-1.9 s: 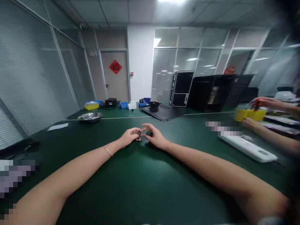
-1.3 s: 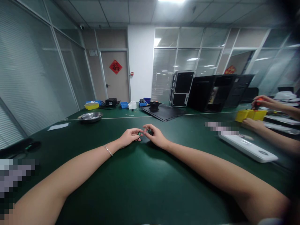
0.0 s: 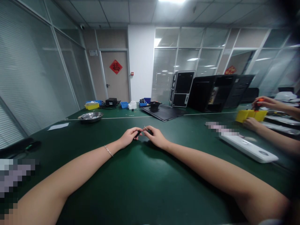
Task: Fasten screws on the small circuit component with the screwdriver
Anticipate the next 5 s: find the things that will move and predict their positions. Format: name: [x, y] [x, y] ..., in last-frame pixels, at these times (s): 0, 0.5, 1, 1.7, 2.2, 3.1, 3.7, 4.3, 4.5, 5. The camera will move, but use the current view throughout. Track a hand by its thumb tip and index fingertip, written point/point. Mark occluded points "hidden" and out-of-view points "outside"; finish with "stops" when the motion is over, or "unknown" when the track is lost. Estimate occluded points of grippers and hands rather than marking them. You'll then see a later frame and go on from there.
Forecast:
right hand: [144, 132]/[143, 131] [145, 131]/[145, 135] [144, 133]/[145, 138] stops

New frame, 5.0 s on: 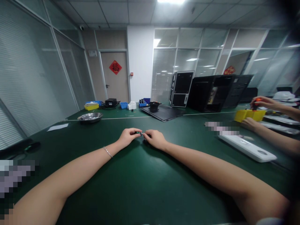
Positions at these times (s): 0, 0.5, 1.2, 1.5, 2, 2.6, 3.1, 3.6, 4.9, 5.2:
small black and green circuit component: [138, 133] [138, 133] [138, 138] [139, 138] [139, 139] [139, 135] stops
small dark-handled screwdriver: [144, 133] [144, 133] [145, 133] [145, 132] [148, 136] [148, 136] [150, 134] [149, 136] [150, 133] [150, 133]
left hand: [141, 135]/[142, 132] [142, 136]/[142, 132] [143, 139]/[146, 140] [141, 137]/[145, 138] [147, 144]/[140, 138] [142, 141]/[140, 133] [144, 142]/[142, 133] [144, 142]/[142, 134] [142, 136]/[142, 133] [140, 138]/[142, 133]
right hand: [144, 134]/[145, 138] [143, 134]/[144, 138] [144, 133]/[146, 139] [144, 132]/[145, 137] [149, 140]/[142, 136] [146, 141]/[142, 134] [143, 137]/[142, 129] [144, 138]/[141, 131] [143, 135]/[143, 129] [144, 134]/[144, 131]

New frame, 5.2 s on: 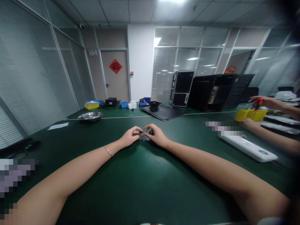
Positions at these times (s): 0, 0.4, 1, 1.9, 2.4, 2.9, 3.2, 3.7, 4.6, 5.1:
small dark-handled screwdriver: [150, 132] [150, 132] [147, 132] [145, 132] stops
right hand: [144, 134]/[145, 130] [143, 134]/[144, 132] [144, 132]/[144, 136] stops

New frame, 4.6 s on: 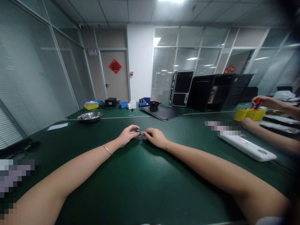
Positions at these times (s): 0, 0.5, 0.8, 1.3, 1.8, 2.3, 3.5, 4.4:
left hand: [140, 133]/[139, 129] [141, 134]/[140, 130] [141, 134]/[140, 131] [141, 133]/[140, 131] [143, 139]/[145, 140] [142, 135]/[141, 135] [139, 138]/[138, 131] [143, 141]/[140, 133]
right hand: [144, 133]/[144, 137] [144, 134]/[145, 137] [144, 133]/[144, 137] [144, 131]/[144, 135] [145, 130]/[145, 134] [145, 132]/[144, 134] [145, 140]/[139, 131] [143, 136]/[142, 124]

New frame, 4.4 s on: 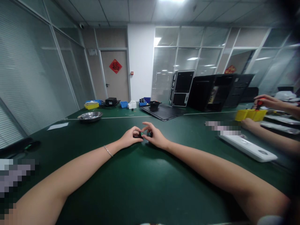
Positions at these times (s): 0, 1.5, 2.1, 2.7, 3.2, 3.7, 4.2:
left hand: [143, 141]/[141, 133] [143, 139]/[141, 134] [141, 138]/[140, 133] [139, 132]/[140, 131] [142, 131]/[139, 131] [140, 130]/[140, 130] [139, 130]/[139, 130]
right hand: [143, 136]/[142, 124] [142, 139]/[139, 128] [143, 134]/[144, 129] [142, 134]/[142, 134] stops

